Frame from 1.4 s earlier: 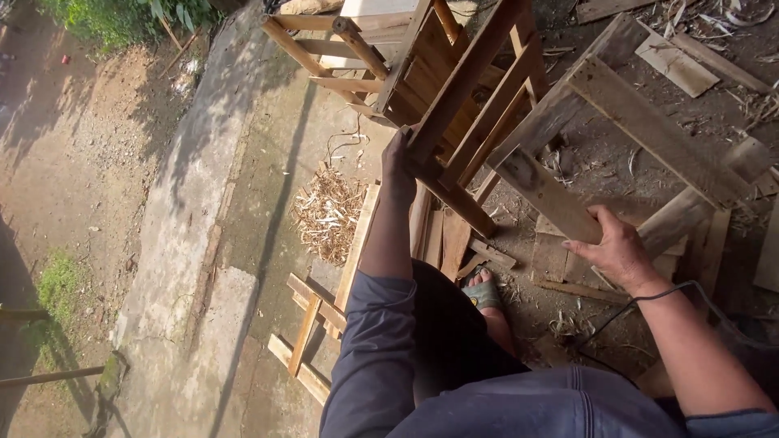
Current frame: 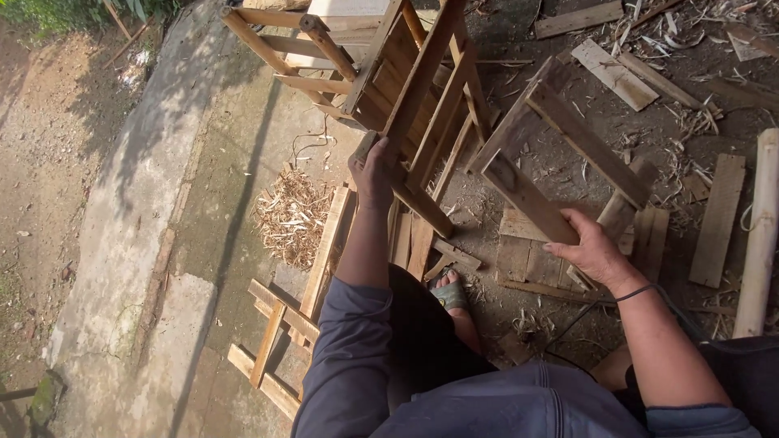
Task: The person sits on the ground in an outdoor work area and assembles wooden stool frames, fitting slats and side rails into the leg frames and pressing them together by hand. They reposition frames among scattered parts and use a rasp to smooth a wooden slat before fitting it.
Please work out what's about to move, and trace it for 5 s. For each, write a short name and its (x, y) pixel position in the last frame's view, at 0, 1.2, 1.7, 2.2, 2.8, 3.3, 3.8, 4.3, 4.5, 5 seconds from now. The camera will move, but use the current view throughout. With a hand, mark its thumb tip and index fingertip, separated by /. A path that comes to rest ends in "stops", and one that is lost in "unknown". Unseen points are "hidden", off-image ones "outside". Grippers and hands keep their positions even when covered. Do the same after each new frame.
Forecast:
small square frame of pale wooden slats: (566, 164) (634, 143) (615, 218) (598, 217) (588, 194) (628, 203) (702, 224) (594, 195) (570, 198) (563, 207)
dark wooden leg frame with two cross slats: (436, 103) (420, 134) (420, 145) (444, 106) (437, 110) (441, 125) (421, 126) (392, 144) (385, 142) (385, 142)
left hand: (389, 138)/(391, 147) (379, 147)/(388, 139) (374, 148)/(385, 145) (364, 138)/(377, 144) (358, 141)/(372, 148) (370, 154)/(379, 158) (363, 142)/(371, 144) (359, 149)/(371, 145) (358, 148)/(366, 155) (358, 150)/(364, 153)
right hand: (545, 251)/(551, 218) (669, 162)/(653, 159) (650, 248)/(648, 245) (623, 240)/(632, 245) (592, 223)/(599, 236) (635, 232)/(653, 243) (737, 250)/(742, 242) (621, 207)/(637, 187) (596, 210)/(609, 191) (573, 209)/(591, 191)

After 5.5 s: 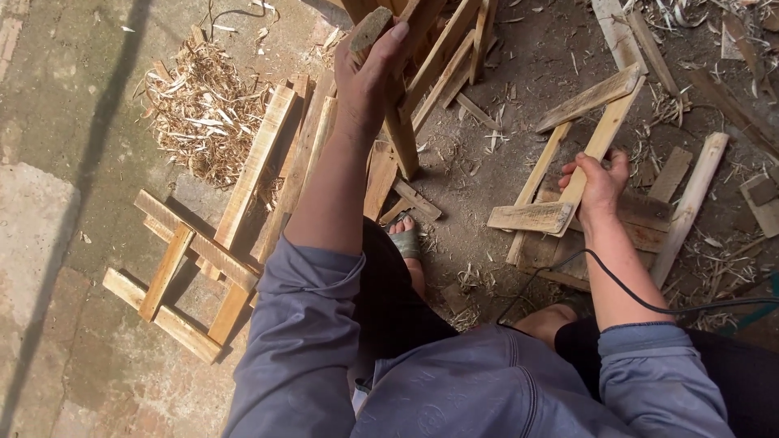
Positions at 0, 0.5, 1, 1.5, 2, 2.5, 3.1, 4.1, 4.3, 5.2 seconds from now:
small square frame of pale wooden slats: (566, 161) (555, 132) (546, 135) (536, 137) (571, 133) (564, 149) (570, 151) (566, 154) (565, 152) (564, 147)
dark wooden leg frame with two cross slats: (426, 49) (491, 18) outside outside outside (442, 32) (429, 65) (431, 67) (430, 67) (443, 37)
left hand: (399, 35)/(401, 44) (417, 22)/(417, 49) (374, 24)/(384, 41) (384, 29)/(398, 50) (391, 29)/(394, 51) (400, 31)/(411, 31) (400, 37)/(409, 27) (401, 40)/(415, 32) (399, 40)/(407, 26) (396, 33)/(400, 34)
right hand: (582, 158)/(596, 150) (535, 138)/(552, 130) (520, 135)/(539, 122) (513, 135)/(528, 122) (560, 147)/(566, 131) (581, 157)/(577, 142) (590, 154)/(584, 142) (578, 157)/(576, 140) (579, 154)/(576, 137) (573, 150)/(568, 141)

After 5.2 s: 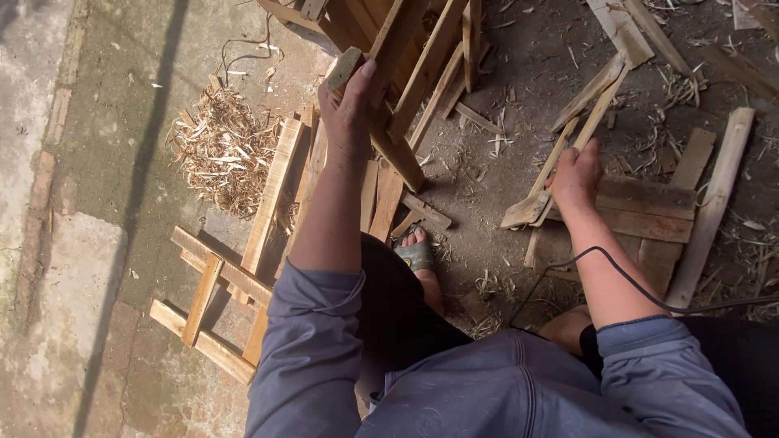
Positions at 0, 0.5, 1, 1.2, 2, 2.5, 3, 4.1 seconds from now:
dark wooden leg frame with two cross slats: (416, 67) (430, 47) (421, 32) (429, 38) (399, 110) (406, 112) (412, 108) (394, 96)
left hand: (372, 70)/(379, 69) (373, 69)/(378, 87) (361, 70)/(366, 83) (362, 67)/(375, 80) (382, 81)/(390, 85) (390, 92)/(388, 90) (357, 149)/(353, 145) (376, 73)/(392, 75)
right hand: (575, 154)/(570, 146) (564, 148)/(569, 143) (562, 150)/(569, 148) (570, 148)/(572, 146) (589, 144)/(580, 142) (596, 143)/(587, 140) (598, 143)/(589, 140) (582, 152)/(574, 153)

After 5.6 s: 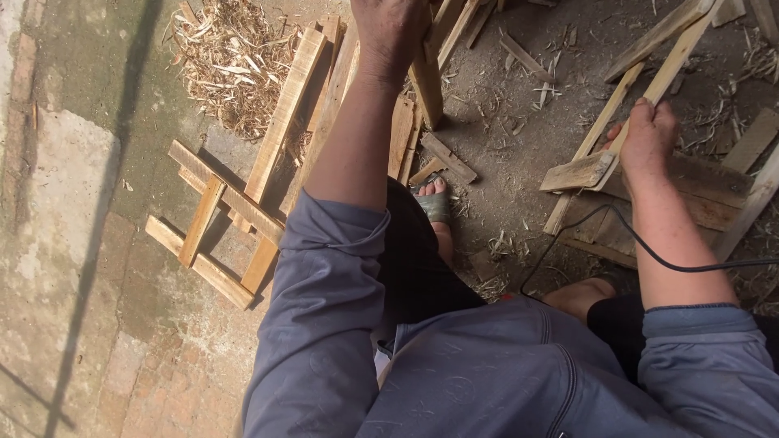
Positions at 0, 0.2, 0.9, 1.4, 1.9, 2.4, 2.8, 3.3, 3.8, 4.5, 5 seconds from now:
small square frame of pale wooden slats: (623, 116) (619, 115) (617, 107) (625, 101) (617, 102) (618, 102) (617, 102) (617, 104) (614, 104) (611, 101) (604, 99)
dark wooden leg frame with two cross slats: (436, 34) (439, 21) outside outside outside (434, 7) (433, 15) (431, 19) (422, 14) (421, 1) outside
right hand: (643, 105)/(634, 108) (637, 106)/(628, 106) (634, 102)/(623, 105) (639, 100)/(627, 102) (636, 99)/(625, 101) (635, 101)/(624, 105) (636, 102)/(626, 105) (634, 104)/(624, 105) (634, 103)/(623, 106) (627, 102)/(617, 107) (621, 97)/(610, 107)

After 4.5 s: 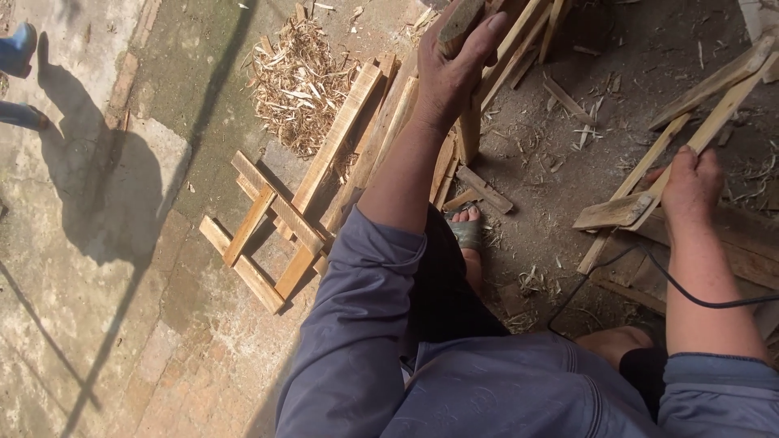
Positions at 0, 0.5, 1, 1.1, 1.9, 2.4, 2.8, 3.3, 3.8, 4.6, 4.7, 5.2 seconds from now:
small square frame of pale wooden slats: (669, 152) (662, 149) (664, 148) (664, 146) (671, 144) (673, 143) (673, 135) (675, 139) (675, 143) (678, 140) (684, 134) (682, 131)
dark wooden leg frame with two cross slats: (497, 49) outside outside outside outside outside outside outside outside outside outside outside
left hand: (497, 32)/(500, 25) (459, 20)/(472, 3) (454, 15)/(463, 20) (448, 25)/(455, 8) outside/(481, 4) outside outside outside outside outside outside outside
right hand: (688, 154)/(676, 158) (681, 149)/(668, 157) (680, 145)/(668, 150) (681, 145)/(669, 149) (686, 146)/(672, 147) (684, 145)/(672, 145) (682, 145)/(671, 147) (682, 145)/(674, 138) (684, 148)/(672, 153) (692, 139)/(677, 148) stops

